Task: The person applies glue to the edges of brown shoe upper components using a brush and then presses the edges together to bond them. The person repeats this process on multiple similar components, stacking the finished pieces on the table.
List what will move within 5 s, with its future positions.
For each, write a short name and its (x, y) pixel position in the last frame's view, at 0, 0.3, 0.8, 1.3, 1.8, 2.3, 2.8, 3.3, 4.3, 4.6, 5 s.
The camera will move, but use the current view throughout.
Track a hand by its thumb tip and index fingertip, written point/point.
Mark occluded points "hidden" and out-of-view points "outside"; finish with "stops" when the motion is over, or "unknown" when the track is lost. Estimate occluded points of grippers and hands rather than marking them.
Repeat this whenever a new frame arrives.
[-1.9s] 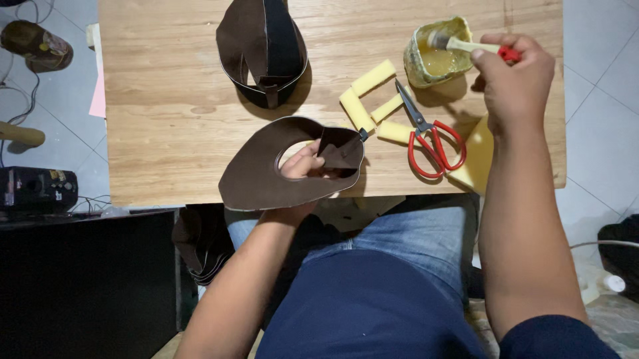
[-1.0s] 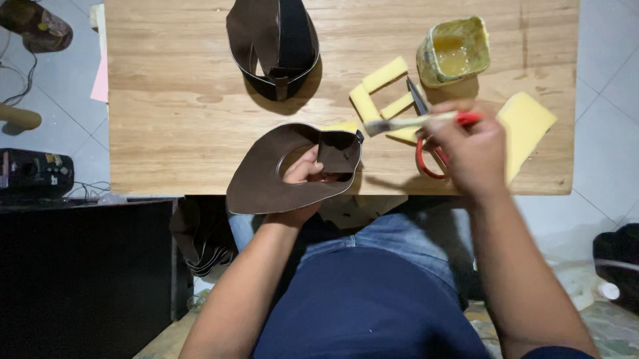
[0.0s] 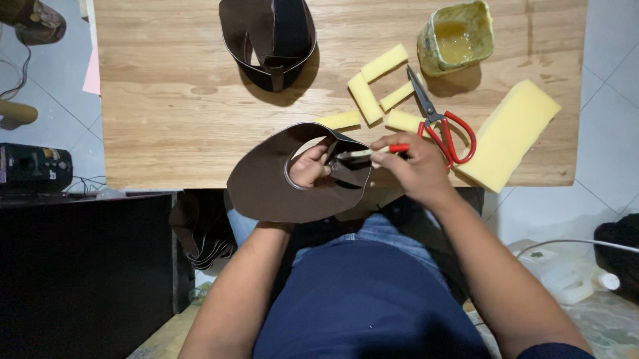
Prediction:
red-tipped glue brush: (371, 154) (369, 162) (493, 20) (478, 22) (480, 101) (387, 154) (378, 163) (365, 140) (364, 145) (364, 147) (364, 155)
left hand: (327, 167)/(339, 145) (328, 175)/(337, 146) (324, 166)/(333, 141) (323, 166)/(337, 140) (322, 165)/(335, 135) (324, 165)/(335, 141) (331, 170)/(343, 138) (330, 163)/(343, 135) (332, 162)/(346, 139) (323, 154)/(324, 157) (321, 157)/(322, 158)
right hand: (379, 159)/(377, 151) (381, 166)/(382, 158) (492, 25)/(502, 12) (478, 25)/(482, 15) (505, 90)/(503, 86) (396, 145)/(395, 142) (381, 156)/(380, 157) (368, 139)/(367, 134) (369, 145)/(368, 139) (370, 146)/(370, 141) (366, 157)/(367, 151)

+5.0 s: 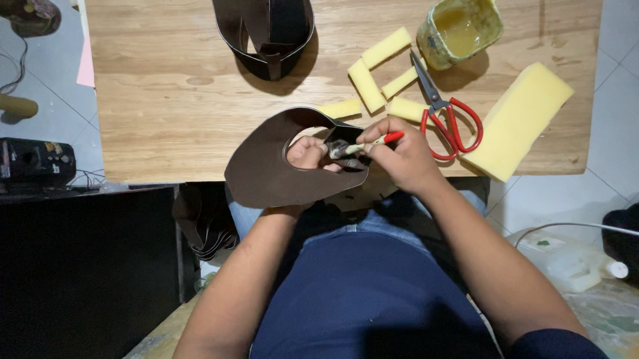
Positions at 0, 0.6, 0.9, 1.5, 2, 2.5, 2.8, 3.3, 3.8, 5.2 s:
brown leather shoe upper: (287, 168) (292, 177) (294, 179) (285, 173) (293, 170) (286, 172) (285, 158) (277, 107) (276, 112) (284, 109)
red-tipped glue brush: (366, 145) (371, 155) (381, 160) (353, 156) (363, 160) (353, 156) (380, 154) (349, 149) (348, 159) (500, 7)
left hand: (322, 147)/(323, 149) (337, 162)/(333, 154) (323, 146)/(334, 144) (323, 149)/(319, 132) (336, 156)/(319, 122) (324, 168)/(316, 134) (315, 152)/(309, 149) (306, 127)/(310, 135) (308, 141)/(309, 143) (304, 143)/(315, 126)
right hand: (369, 147)/(369, 140) (377, 155)/(377, 149) (390, 152)/(388, 149) (352, 164)/(350, 154) (366, 163)/(366, 156) (353, 163)/(351, 156) (379, 153)/(379, 149) (357, 166)/(350, 153) (350, 167)/(348, 158) (490, 15)/outside

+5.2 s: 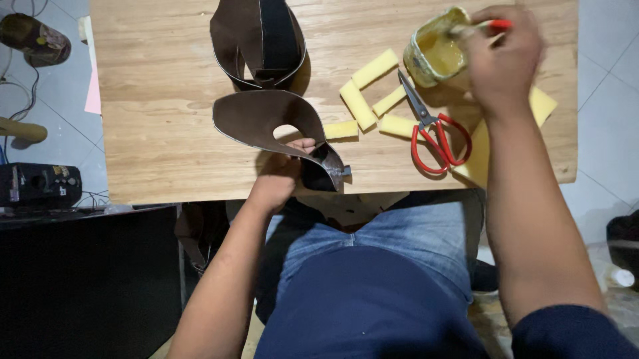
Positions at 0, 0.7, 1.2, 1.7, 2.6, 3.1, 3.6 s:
brown leather shoe upper: (281, 128) (280, 125) (281, 126) (281, 127) (273, 139) (278, 186) (270, 169)
red-tipped glue brush: (479, 28) (348, 161) (356, 178) (355, 184) (345, 173) (352, 179) (367, 176)
left hand: (301, 160)/(311, 143) (300, 153)/(309, 144) (302, 155)/(311, 146) (309, 150)/(315, 147) (310, 158)/(314, 153) (305, 167)/(302, 146) (308, 156)/(310, 162)
right hand: (471, 36)/(481, 21) (350, 189)/(350, 181) (356, 187)/(355, 178) (352, 190)/(351, 183) (351, 181)/(344, 176) (354, 188)/(347, 181) (366, 182)/(366, 177)

